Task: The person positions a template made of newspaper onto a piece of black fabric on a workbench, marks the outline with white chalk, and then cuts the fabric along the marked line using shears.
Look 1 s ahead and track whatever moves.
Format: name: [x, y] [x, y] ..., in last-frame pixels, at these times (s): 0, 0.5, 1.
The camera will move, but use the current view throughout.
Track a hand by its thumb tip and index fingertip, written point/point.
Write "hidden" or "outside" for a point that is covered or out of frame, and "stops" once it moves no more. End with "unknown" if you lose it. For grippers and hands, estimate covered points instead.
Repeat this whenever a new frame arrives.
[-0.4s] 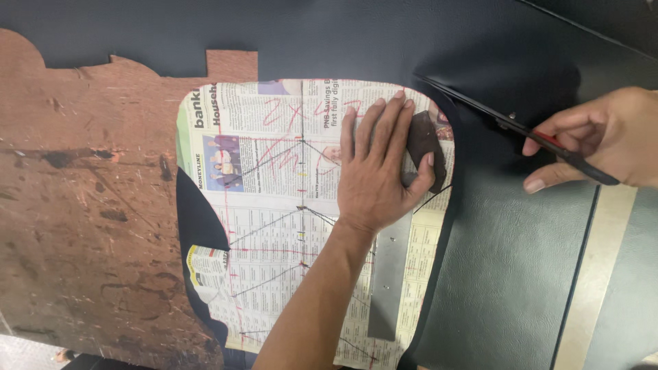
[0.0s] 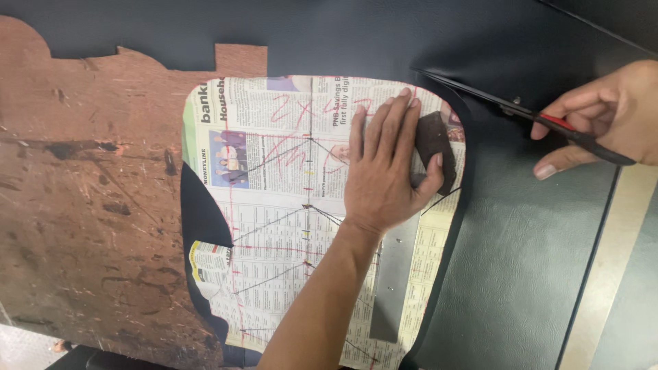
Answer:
black shears with red-accented handles: [527, 113] [531, 86] [601, 295]
left hand: [437, 156]/[415, 103] [437, 151]/[411, 92] [470, 133]/[436, 96]
right hand: [539, 167]/[543, 133] [548, 154]/[552, 112] [571, 327]/[613, 300]

